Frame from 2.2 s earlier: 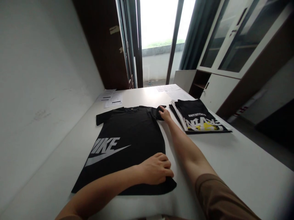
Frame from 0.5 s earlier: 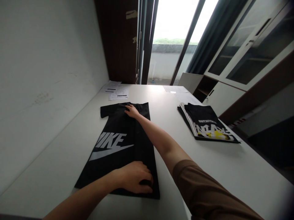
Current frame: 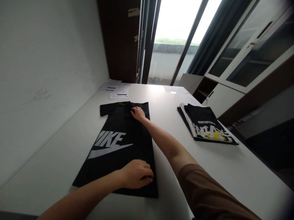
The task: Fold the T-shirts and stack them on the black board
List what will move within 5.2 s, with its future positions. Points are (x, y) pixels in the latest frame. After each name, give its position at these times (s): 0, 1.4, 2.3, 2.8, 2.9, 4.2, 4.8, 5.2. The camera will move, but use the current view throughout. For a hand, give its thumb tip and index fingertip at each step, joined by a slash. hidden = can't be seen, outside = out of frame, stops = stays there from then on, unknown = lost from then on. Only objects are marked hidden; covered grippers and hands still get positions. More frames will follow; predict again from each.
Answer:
black Nike T-shirt: (124, 137) (125, 138) (125, 138) (130, 138) (130, 138) (131, 139) (142, 140) (144, 141)
left hand: (152, 182)/(153, 180) (154, 188)/(161, 169) (157, 189)/(161, 167) (119, 151)/(122, 139) (115, 149)/(117, 138) (102, 145)/(99, 147) (129, 163)/(131, 157) (130, 180)/(130, 176)
right hand: (131, 112)/(131, 109) (139, 111)/(141, 107) (128, 119)/(127, 113) (132, 118)/(130, 112) (132, 118)/(130, 112) (118, 101)/(119, 102) (144, 101)/(143, 101) (150, 108)/(150, 107)

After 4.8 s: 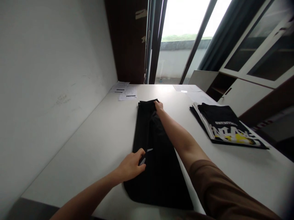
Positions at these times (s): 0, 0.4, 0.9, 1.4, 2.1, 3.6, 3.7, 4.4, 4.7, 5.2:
left hand: (144, 165)/(144, 158) (145, 183)/(146, 178) (172, 179)/(172, 177) (168, 174)/(169, 155) (157, 160)/(163, 160) (159, 162)/(162, 147) (161, 166)/(165, 152) stops
right hand: (154, 102)/(153, 101) (161, 108)/(160, 108) (161, 109)/(161, 109) (160, 110)/(159, 110) (158, 111)/(155, 105) (162, 110)/(162, 107) (162, 112)/(161, 109) (160, 113)/(157, 109) (157, 113)/(153, 108) (159, 112)/(158, 110)

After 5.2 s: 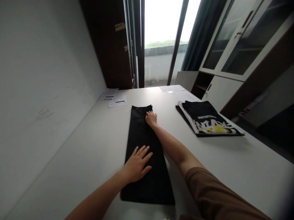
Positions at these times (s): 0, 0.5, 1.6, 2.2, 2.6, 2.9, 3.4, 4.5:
black Nike T-shirt: (144, 141) (144, 141) (144, 140) (146, 139) (146, 139) (146, 136) (147, 147) (148, 145)
right hand: (147, 115)/(146, 113) (141, 117)/(141, 112) (139, 115)/(138, 114) (141, 114)/(140, 110) (141, 112)/(142, 110) (156, 117)/(153, 117) (168, 166)/(157, 156) (170, 146)/(160, 147)

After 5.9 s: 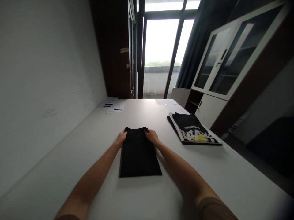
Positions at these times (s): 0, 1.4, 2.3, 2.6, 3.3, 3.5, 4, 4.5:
black Nike T-shirt: (139, 151) (141, 150) (137, 149) (136, 148) (140, 149) (142, 148) (143, 149) (141, 142)
left hand: (129, 131)/(129, 132) (139, 143)/(140, 138) (132, 139)/(129, 133) (130, 138)/(126, 132) (139, 143)/(139, 136) (147, 152)/(147, 143) (159, 175)/(162, 156) (150, 154)/(152, 145)

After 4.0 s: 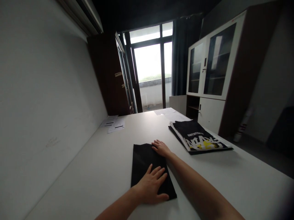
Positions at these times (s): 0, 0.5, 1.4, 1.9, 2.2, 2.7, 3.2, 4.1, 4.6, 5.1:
black Nike T-shirt: (149, 168) (145, 160) (143, 163) (143, 161) (144, 161) (143, 161) (145, 164) (144, 171) (146, 170) (144, 169)
left hand: (170, 199)/(169, 173) (156, 173)/(157, 162) (138, 170)/(136, 160) (138, 170)/(138, 161) (136, 169)/(136, 161) (134, 167)/(134, 160) (139, 173)/(139, 165) (137, 166)/(130, 156) (137, 166)/(133, 158) (133, 163)/(130, 156)
right hand: (153, 148)/(151, 143) (154, 145)/(152, 140) (145, 173)/(144, 159) (146, 178)/(143, 160) (145, 175)/(143, 160) (144, 175)/(142, 160) (154, 157)/(154, 151) (152, 166)/(149, 157) (149, 166)/(146, 164) (154, 164)/(151, 162)

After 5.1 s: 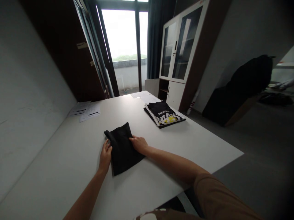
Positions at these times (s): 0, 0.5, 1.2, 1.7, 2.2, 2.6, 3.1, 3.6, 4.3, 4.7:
black Nike T-shirt: (123, 148) (127, 147) (127, 146) (128, 147) (128, 146) (130, 143) (149, 116) (160, 111) (164, 112) (164, 112)
left hand: (111, 146)/(109, 140) (113, 145)/(116, 140) (116, 147)/(118, 143) (120, 149)/(122, 144) (121, 149)/(120, 140) (122, 149)/(120, 141) (123, 151)/(121, 141) (122, 151)/(120, 141) (123, 152)/(123, 143) (123, 153)/(123, 144)
right hand: (132, 142)/(129, 141) (124, 147)/(125, 141) (129, 146)/(126, 143) (126, 147)/(125, 143) (126, 145)/(126, 142) (130, 139)/(128, 140) (148, 115)/(146, 113) (163, 109)/(163, 108) (157, 119)/(157, 115) (158, 119)/(156, 116)

